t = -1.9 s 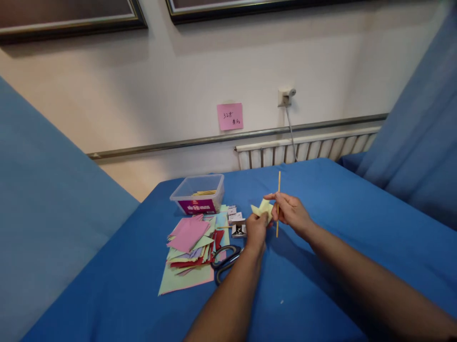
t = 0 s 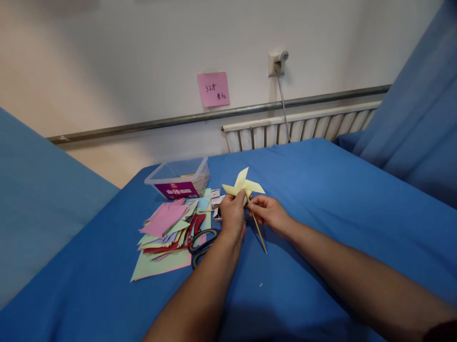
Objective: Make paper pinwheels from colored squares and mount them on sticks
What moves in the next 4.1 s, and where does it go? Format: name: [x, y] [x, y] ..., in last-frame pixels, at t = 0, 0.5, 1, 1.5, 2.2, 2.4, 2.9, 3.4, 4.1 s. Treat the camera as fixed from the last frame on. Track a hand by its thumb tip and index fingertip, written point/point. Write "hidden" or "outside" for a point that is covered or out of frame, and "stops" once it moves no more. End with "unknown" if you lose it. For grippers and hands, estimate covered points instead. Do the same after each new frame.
thin wooden stick: [256, 223] [257, 222] [257, 221] [256, 219] [257, 221] [254, 218] [260, 204] [260, 203] [265, 199]
right hand: [247, 205]/[251, 209] [246, 204]/[253, 209] [247, 204]/[254, 209] [246, 204]/[253, 209] [246, 204]/[252, 209] [248, 201]/[251, 208] [264, 187]/[264, 194] [265, 186]/[265, 194] [268, 184]/[270, 191]

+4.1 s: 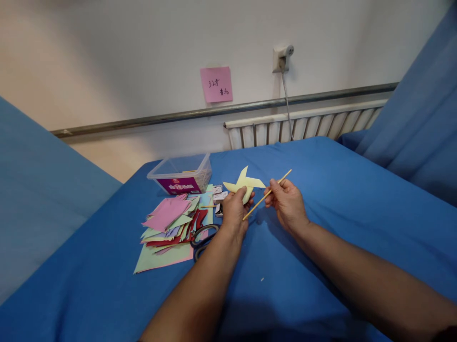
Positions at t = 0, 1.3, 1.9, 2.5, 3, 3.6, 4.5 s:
yellow paper pinwheel: [244, 185] [248, 183] [252, 183] stops
thin wooden stick: [267, 195] [266, 217] [266, 216] stops
right hand: [271, 180]/[272, 187] [256, 194]/[259, 194] [256, 193]/[257, 195] stops

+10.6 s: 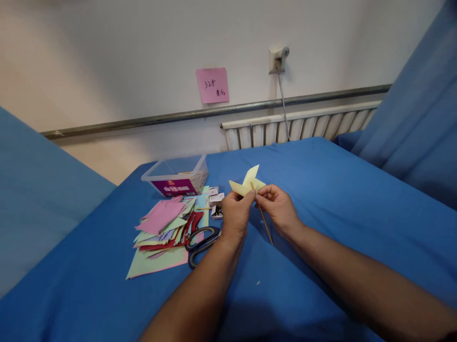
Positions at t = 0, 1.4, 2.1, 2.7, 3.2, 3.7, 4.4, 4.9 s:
yellow paper pinwheel: [248, 184] [256, 188] [245, 179] [256, 177] [247, 182] [251, 189] [255, 191] [254, 191]
thin wooden stick: [262, 214] [265, 223] [258, 203] [259, 210] [257, 217] [252, 227] [254, 228] [256, 228]
left hand: [256, 190]/[253, 188] [265, 197]/[262, 196] [249, 186]/[247, 188] unknown
right hand: [252, 196]/[260, 196] [260, 188]/[263, 194] [249, 199]/[254, 204] [252, 196]/[248, 202] [248, 203]/[245, 214] [262, 188]/[258, 191] [269, 181]/[266, 171] [255, 197]/[257, 177]

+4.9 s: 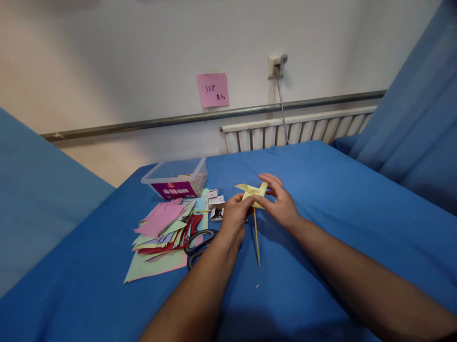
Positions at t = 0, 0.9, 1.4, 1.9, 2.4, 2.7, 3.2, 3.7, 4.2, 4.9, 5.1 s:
thin wooden stick: [256, 231] [256, 231] [262, 230] [266, 233] [268, 232] [265, 230] [252, 229] [258, 227] stops
left hand: [258, 195]/[253, 198] [261, 196]/[259, 195] [254, 189]/[258, 190] [258, 193]/[258, 195] [254, 189]/[257, 192] [255, 190]/[258, 192] [249, 190]/[248, 191] [251, 192]/[249, 192] [254, 193]/[252, 195] [258, 193]/[258, 196] [258, 192]/[258, 197]
right hand: [256, 199]/[257, 180] [257, 196]/[260, 199] [262, 190]/[260, 190] [259, 193]/[256, 193] [260, 192]/[257, 191] [259, 193]/[258, 192] [250, 206]/[255, 194] [251, 203]/[256, 196] [255, 196]/[257, 195] [259, 192]/[259, 192] [259, 193]/[259, 192]

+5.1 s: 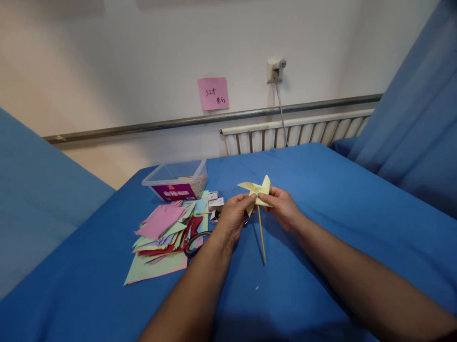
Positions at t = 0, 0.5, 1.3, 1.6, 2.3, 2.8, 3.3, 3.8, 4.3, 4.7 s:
thin wooden stick: [261, 230] [261, 230] [261, 231] [266, 231] [269, 229] [266, 229] [264, 228] [265, 226] [250, 228] [248, 230]
left hand: [257, 194]/[258, 199] [254, 191]/[256, 199] [258, 196]/[258, 195] [261, 200]/[256, 196] [260, 200]/[251, 191] [256, 199]/[254, 192] [254, 200]/[256, 195] [261, 200]/[255, 190] [259, 193]/[257, 193] [258, 196]/[255, 198]
right hand: [258, 194]/[258, 194] [258, 194]/[257, 194] [259, 193]/[259, 193] [258, 195]/[258, 191] [257, 196]/[256, 193] [259, 193]/[256, 192] [258, 194]/[257, 193] [260, 192]/[258, 189] [258, 193]/[254, 192] [259, 196]/[264, 172]

